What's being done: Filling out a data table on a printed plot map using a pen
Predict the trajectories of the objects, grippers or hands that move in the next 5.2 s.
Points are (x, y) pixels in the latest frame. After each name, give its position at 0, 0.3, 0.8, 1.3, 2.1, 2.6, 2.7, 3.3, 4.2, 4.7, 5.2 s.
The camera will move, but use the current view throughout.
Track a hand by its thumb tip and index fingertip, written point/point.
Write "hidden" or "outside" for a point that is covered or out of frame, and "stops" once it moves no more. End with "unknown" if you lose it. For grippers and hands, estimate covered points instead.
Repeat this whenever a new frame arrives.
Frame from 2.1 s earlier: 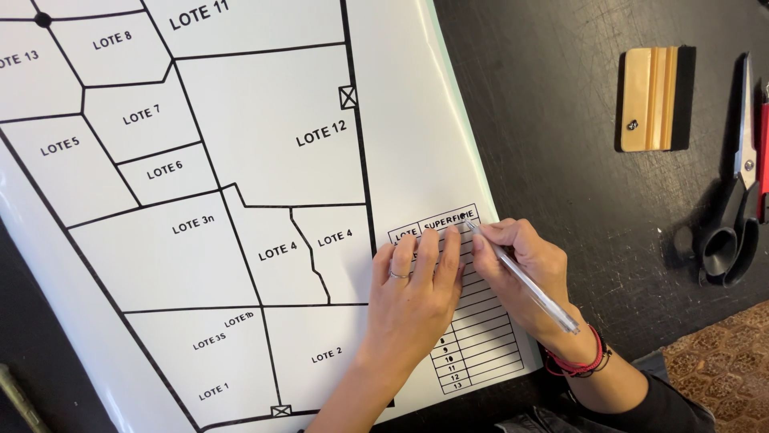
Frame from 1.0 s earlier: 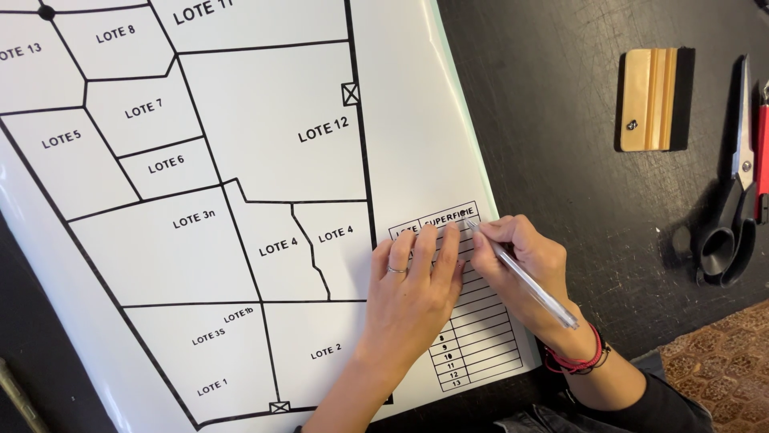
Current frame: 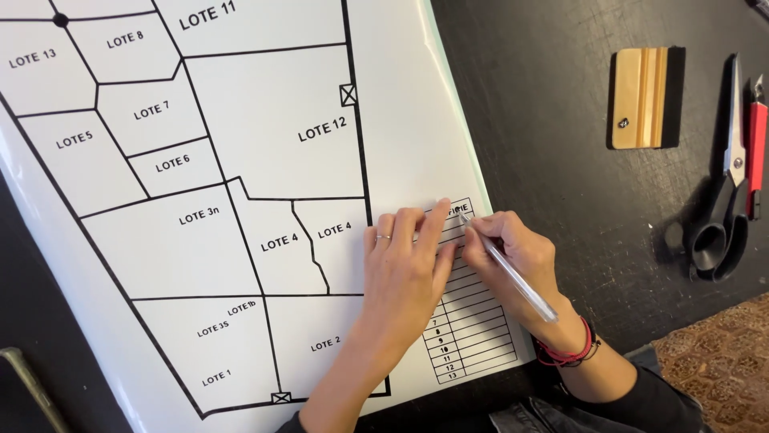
clear silver pen: (509, 269) (503, 276) (504, 280) (550, 279) (514, 261) (517, 259) (510, 267) (467, 267) stops
left hand: (449, 242)/(445, 205) (451, 233)/(457, 210) (451, 235)/(460, 211) (433, 237)/(435, 250) (446, 294)/(442, 304) (442, 291)/(438, 302) (442, 291)/(439, 302) (418, 266)/(384, 240) (416, 260)/(397, 235) (409, 258)/(389, 233) (408, 262)/(397, 244)
right hand: (468, 229)/(478, 230) (467, 232)/(473, 236) (470, 231)/(473, 235) (496, 243)/(507, 241) (479, 231)/(487, 220) (481, 225)/(486, 221) (471, 232)/(480, 229) (430, 256)/(447, 247) (428, 256)/(441, 248) (432, 254)/(447, 246) (430, 260)/(443, 250)

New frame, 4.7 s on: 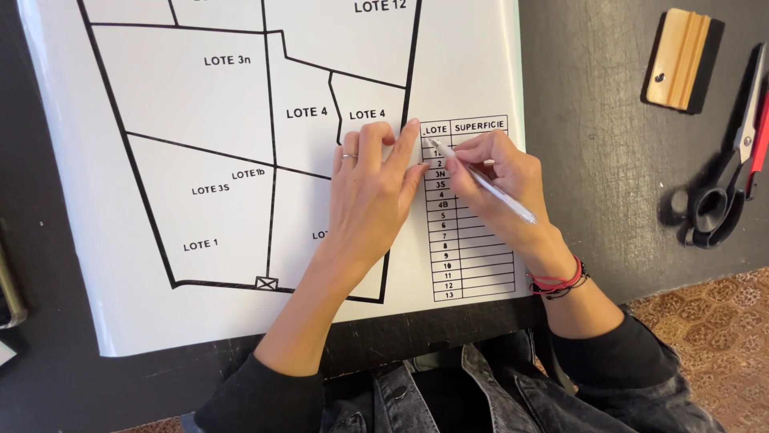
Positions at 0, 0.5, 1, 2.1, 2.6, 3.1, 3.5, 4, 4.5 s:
clear silver pen: (483, 182) (482, 177) (688, 280) (494, 309) stops
left hand: (424, 159)/(414, 122) (423, 159)/(421, 133) (350, 274)/(344, 266) (437, 269)/(434, 258) (434, 266)/(437, 251) stops
right hand: (449, 162)/(464, 160) (445, 166)/(460, 161) (670, 231)/(661, 245) (456, 262)/(469, 266) stops

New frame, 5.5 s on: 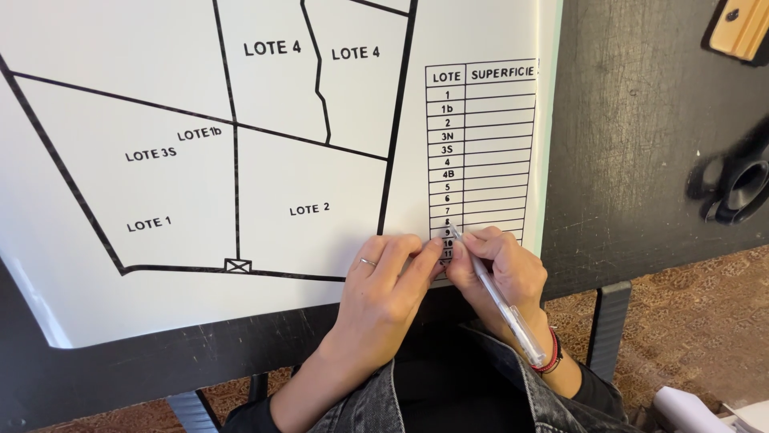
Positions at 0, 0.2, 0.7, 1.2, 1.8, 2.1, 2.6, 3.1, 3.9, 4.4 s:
clear silver pen: (496, 295) (497, 294) (497, 294) (497, 290) (526, 285) (534, 282) (504, 298) stops
left hand: (433, 255)/(438, 238) (434, 255)/(439, 239) (434, 256)/(439, 239) (438, 254)/(439, 236) (458, 259)/(459, 219) (446, 249)/(453, 225) (432, 246)/(431, 225) stops
right hand: (457, 244)/(472, 240) (459, 244)/(473, 242) (458, 244)/(471, 241) (458, 244)/(472, 240) (486, 238)/(493, 236) (490, 235)/(499, 233) (458, 246)/(472, 245) stops

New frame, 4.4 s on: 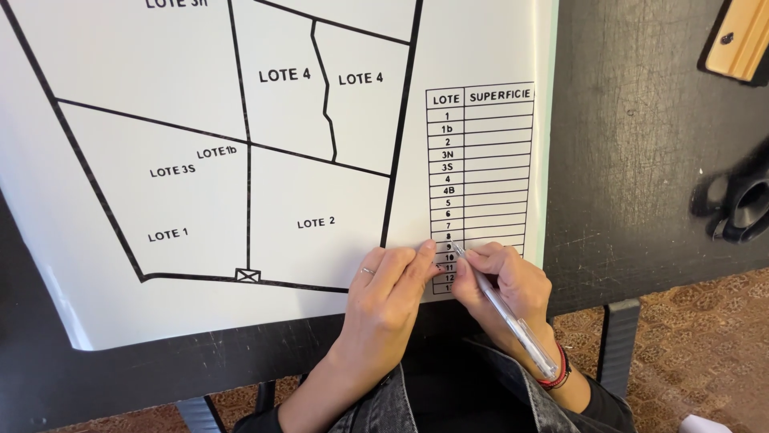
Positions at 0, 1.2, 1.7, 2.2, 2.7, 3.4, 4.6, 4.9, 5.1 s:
clear silver pen: (506, 312) (503, 312) (532, 314) (553, 299) (549, 298) (566, 307) (514, 324) (508, 326) (507, 327)
left hand: (433, 263)/(432, 244) (423, 259)/(449, 236) (428, 259)/(432, 264) (444, 275)/(446, 281) (449, 278)/(450, 279) (423, 285)/(425, 288) (447, 305)/(448, 292) (441, 290)/(449, 271) (442, 288)/(449, 270)
right hand: (459, 262)/(473, 259) (458, 260)/(470, 259) (474, 278)/(481, 286) (507, 250)/(513, 262) (504, 249)/(507, 256) (527, 261)/(525, 258) (467, 285)/(481, 277) stops

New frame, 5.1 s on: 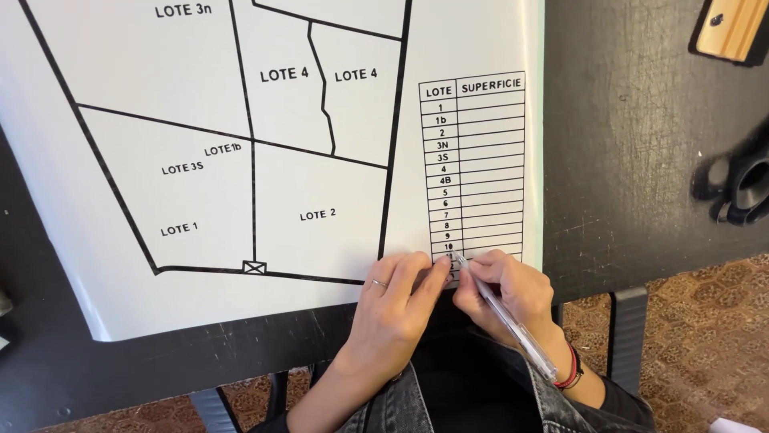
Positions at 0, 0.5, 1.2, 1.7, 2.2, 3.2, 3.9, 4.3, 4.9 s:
left hand: (437, 275)/(444, 257) (438, 275)/(443, 257) (438, 277)/(443, 258) (437, 278)/(444, 258) (438, 272)/(444, 256) (439, 262)/(452, 241) (443, 262)/(427, 225) (442, 263)/(437, 234) (442, 263)/(440, 242)

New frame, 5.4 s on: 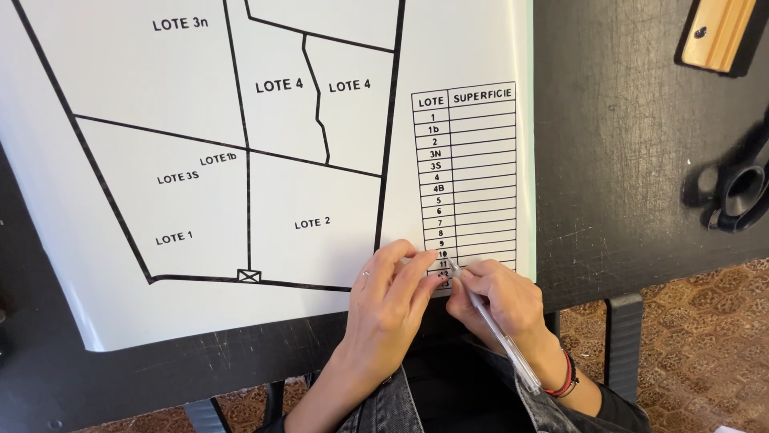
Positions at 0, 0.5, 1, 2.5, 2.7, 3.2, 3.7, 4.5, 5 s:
left hand: (436, 270)/(432, 255) (434, 271)/(423, 257) (428, 271)/(438, 254) (404, 263)/(395, 255) (406, 261)/(401, 252) stops

